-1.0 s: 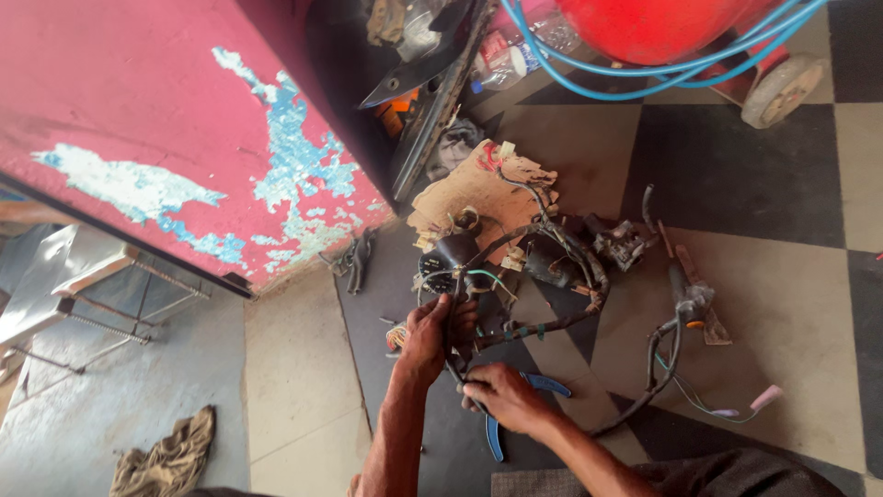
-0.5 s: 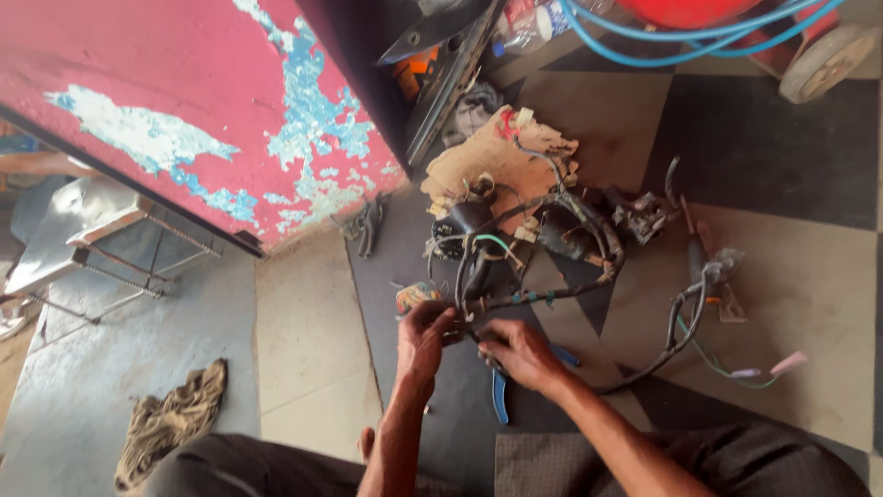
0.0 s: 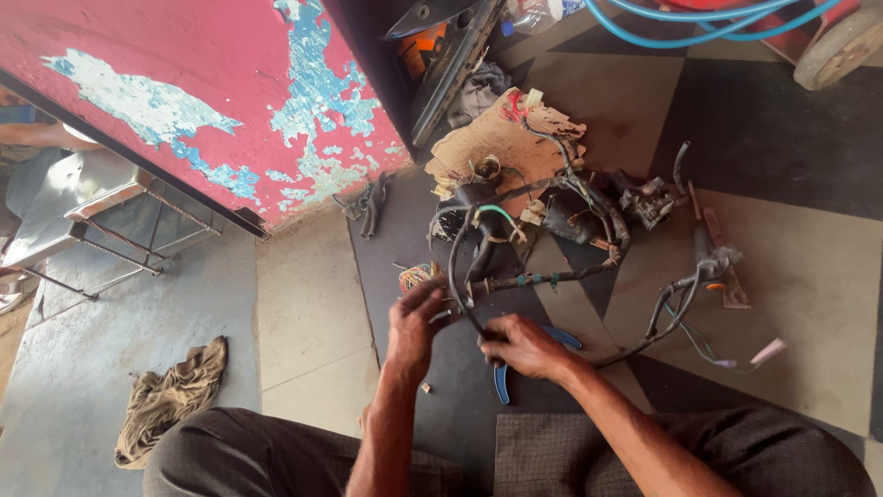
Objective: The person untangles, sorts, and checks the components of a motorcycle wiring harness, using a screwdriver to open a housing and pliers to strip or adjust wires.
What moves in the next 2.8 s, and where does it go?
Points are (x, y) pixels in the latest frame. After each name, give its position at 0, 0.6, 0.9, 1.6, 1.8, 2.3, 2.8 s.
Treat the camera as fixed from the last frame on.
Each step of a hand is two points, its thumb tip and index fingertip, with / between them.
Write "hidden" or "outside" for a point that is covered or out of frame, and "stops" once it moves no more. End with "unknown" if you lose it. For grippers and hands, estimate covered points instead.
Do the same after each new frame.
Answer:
left hand: (437, 292)/(446, 281) (425, 271)/(437, 279) (445, 240)/(430, 239) (446, 278)/(451, 277) (444, 284)/(450, 275) (454, 295)/(458, 280) (444, 267)/(438, 279)
right hand: (483, 348)/(484, 350) (513, 320)/(515, 307) (516, 308)/(522, 295) (500, 301)/(483, 277) (480, 291)/(461, 266) (480, 285)/(459, 278) (470, 290)/(460, 272)

